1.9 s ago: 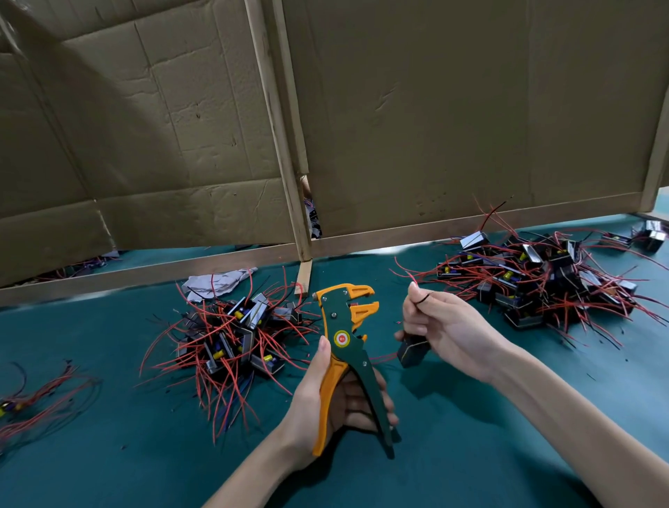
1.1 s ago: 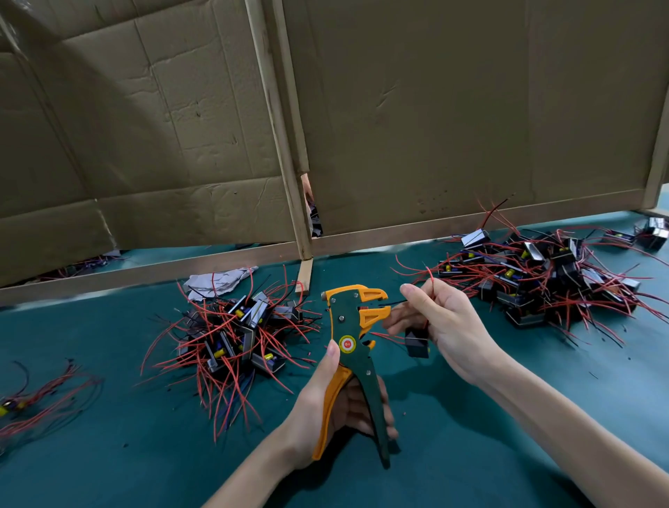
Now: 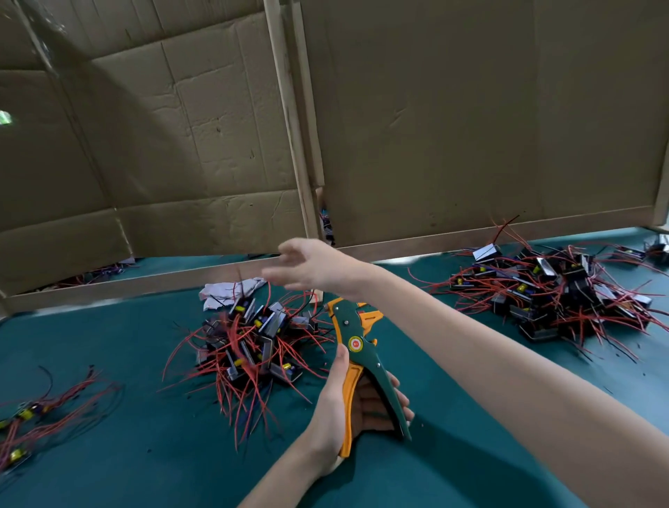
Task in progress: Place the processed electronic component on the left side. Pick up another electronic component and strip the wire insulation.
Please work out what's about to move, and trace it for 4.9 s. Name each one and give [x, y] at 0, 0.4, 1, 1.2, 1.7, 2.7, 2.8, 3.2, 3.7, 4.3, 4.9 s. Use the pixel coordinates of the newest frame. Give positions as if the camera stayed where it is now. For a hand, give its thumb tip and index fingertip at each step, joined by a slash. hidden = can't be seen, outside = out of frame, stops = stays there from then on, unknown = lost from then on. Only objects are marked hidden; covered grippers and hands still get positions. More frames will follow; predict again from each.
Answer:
green and orange wire stripper: [358, 352] [358, 351] [357, 351] [359, 352] [345, 350] [370, 363] [370, 364] [365, 365] [365, 361] [371, 368] [365, 357]
black component with red wires: [486, 253] [483, 254] [479, 255] [476, 273] [464, 338] [463, 372] [462, 372] [460, 375] [464, 361] [464, 367] [454, 359]
left hand: [346, 346]/[400, 391] [348, 345]/[401, 390] [345, 344]/[400, 390] [348, 343]/[400, 389] [338, 346]/[392, 380] [353, 352]/[412, 408] [353, 352]/[413, 409] [353, 350]/[397, 426] [357, 352]/[411, 404] [358, 356]/[410, 421] [355, 350]/[410, 400]
right hand: [261, 274]/[277, 256] [476, 251]/[479, 237] [474, 246]/[477, 248] [465, 217]/[473, 209] [441, 306]/[437, 312] [425, 312]/[437, 325] [425, 310]/[438, 322] [423, 313]/[435, 322] [427, 301]/[445, 319] [422, 310]/[440, 324] [424, 299]/[433, 321]

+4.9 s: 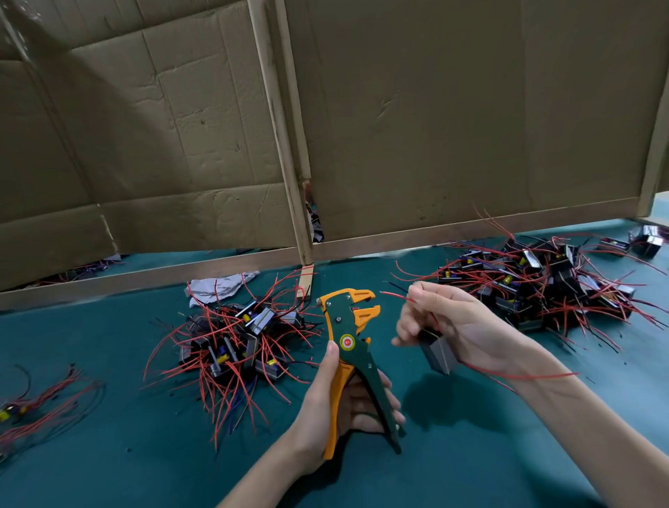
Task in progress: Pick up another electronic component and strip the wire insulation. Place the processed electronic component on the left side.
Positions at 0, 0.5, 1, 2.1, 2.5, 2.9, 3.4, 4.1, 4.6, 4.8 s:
green and orange wire stripper: [349, 351] [343, 349] [345, 348] [345, 349] [322, 342] [321, 341] [321, 343] [356, 358] stops
black component with red wires: [437, 351] [225, 300] hidden hidden hidden hidden hidden hidden hidden hidden
black component with red wires: [474, 259] [474, 259] hidden [472, 188] [393, 365] [392, 369] [420, 336] [439, 361] stops
left hand: [338, 343]/[394, 393] [331, 340]/[386, 389] [334, 340]/[390, 386] [332, 340]/[389, 388] [313, 337]/[371, 369] [311, 336]/[369, 367] [312, 338]/[370, 368] [342, 340]/[388, 394] [366, 343]/[383, 372] [344, 346]/[385, 423]
right hand: [408, 291]/[416, 313] [269, 230]/[271, 246] [466, 260]/[456, 253] [470, 181]/[473, 175] [396, 315]/[397, 328] [418, 394]/[393, 393] [413, 311]/[401, 311] [420, 323]/[445, 334] [415, 318]/[443, 333] [415, 316]/[442, 333]

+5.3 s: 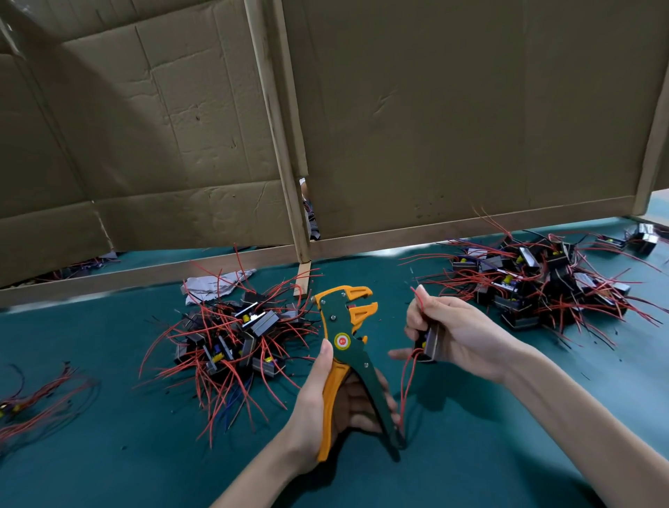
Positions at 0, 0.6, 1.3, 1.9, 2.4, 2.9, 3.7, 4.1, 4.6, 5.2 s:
green and orange wire stripper: [345, 350] [354, 359] [347, 352] [327, 340] stops
black component with red wires: [429, 341] [429, 346] [425, 349] [286, 279] hidden hidden hidden hidden hidden hidden
black component with red wires: hidden hidden hidden hidden hidden hidden [436, 211] [406, 340] [411, 356] [432, 358]
left hand: [334, 337]/[394, 391] [342, 347]/[402, 400] [346, 343]/[390, 403] [318, 328]/[377, 368] [326, 331]/[381, 374] [324, 333]/[380, 375] [323, 331]/[380, 375] [320, 333]/[377, 371] [320, 332]/[377, 369] [318, 331]/[384, 374]
right hand: [412, 288]/[418, 324] [397, 295]/[414, 316] [396, 295]/[410, 319] [276, 262]/[293, 242] [364, 257]/[363, 264] [466, 266]/[470, 257] [437, 220]/[429, 208] [398, 337]/[389, 342] [379, 329]/[382, 323] [398, 312]/[411, 322]

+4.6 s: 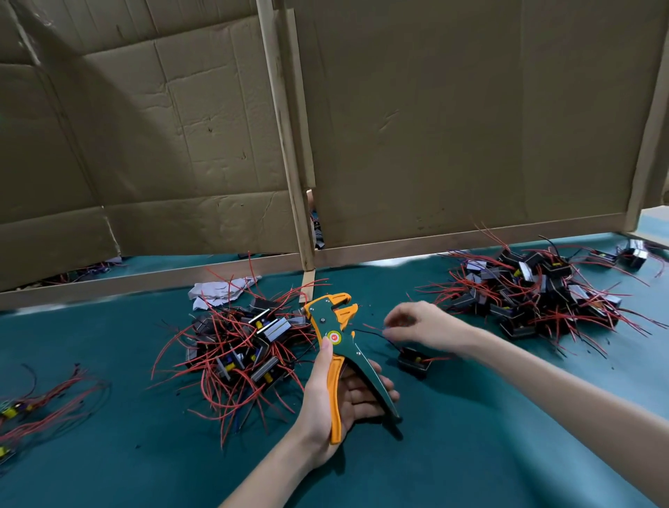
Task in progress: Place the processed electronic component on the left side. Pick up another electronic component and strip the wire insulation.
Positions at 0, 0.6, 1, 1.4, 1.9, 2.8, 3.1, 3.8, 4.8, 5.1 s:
green and orange wire stripper: [339, 346] [340, 346] [355, 353] [360, 357] [365, 362] [361, 357] [362, 359] [355, 353] [345, 348] [346, 347]
black component with red wires: [414, 362] [436, 363] [433, 367] [440, 368] [438, 371] [433, 361] [434, 359] [431, 367] hidden hidden
left hand: [331, 337]/[384, 374] [329, 336]/[391, 378] [344, 339]/[401, 395] [346, 348]/[403, 403] [359, 352]/[405, 409] [352, 350]/[406, 400] [353, 351]/[408, 403] [359, 346]/[392, 399] [334, 335]/[391, 380] [335, 337]/[390, 382]
right hand: [384, 336]/[386, 330] [403, 319]/[415, 329] [416, 310]/[420, 323] [422, 308]/[435, 327] [413, 313]/[423, 333] [410, 309]/[427, 324] [412, 304]/[423, 313] [405, 310]/[423, 325] [342, 264]/[337, 262] [472, 321]/[463, 302]

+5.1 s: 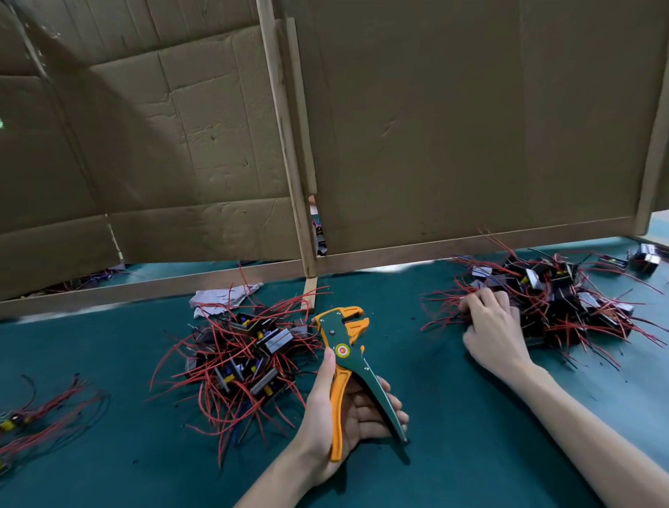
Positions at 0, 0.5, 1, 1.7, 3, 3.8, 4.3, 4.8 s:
green and orange wire stripper: [346, 358] [342, 359] [341, 359] [339, 359] [367, 375] [358, 369] [365, 375] [360, 371]
black component with red wires: [462, 311] [457, 309] [420, 347] [441, 343] [440, 370] [433, 350] stops
left hand: [335, 349]/[392, 395] [330, 348]/[389, 392] [329, 348]/[388, 389] [326, 348]/[387, 389] [339, 335]/[374, 364] [344, 357]/[403, 411] [359, 366]/[394, 412] [357, 348]/[379, 412]
right hand: [477, 330]/[467, 311] [452, 314]/[451, 306] [460, 322]/[448, 337] [439, 300]/[433, 317] [420, 336]/[447, 349] [425, 303]/[420, 335] [412, 321]/[423, 339] [409, 323]/[422, 341]

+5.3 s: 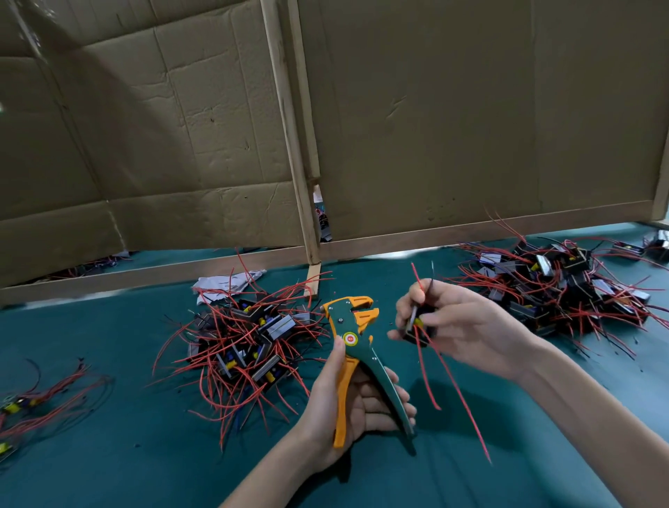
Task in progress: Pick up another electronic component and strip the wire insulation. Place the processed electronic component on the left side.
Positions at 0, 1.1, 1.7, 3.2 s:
black component with red wires: [419, 324] [235, 386] stops
right hand: [416, 322]/[417, 302] [496, 319]/[498, 303] [498, 303]/[507, 288] [411, 344]/[412, 345]

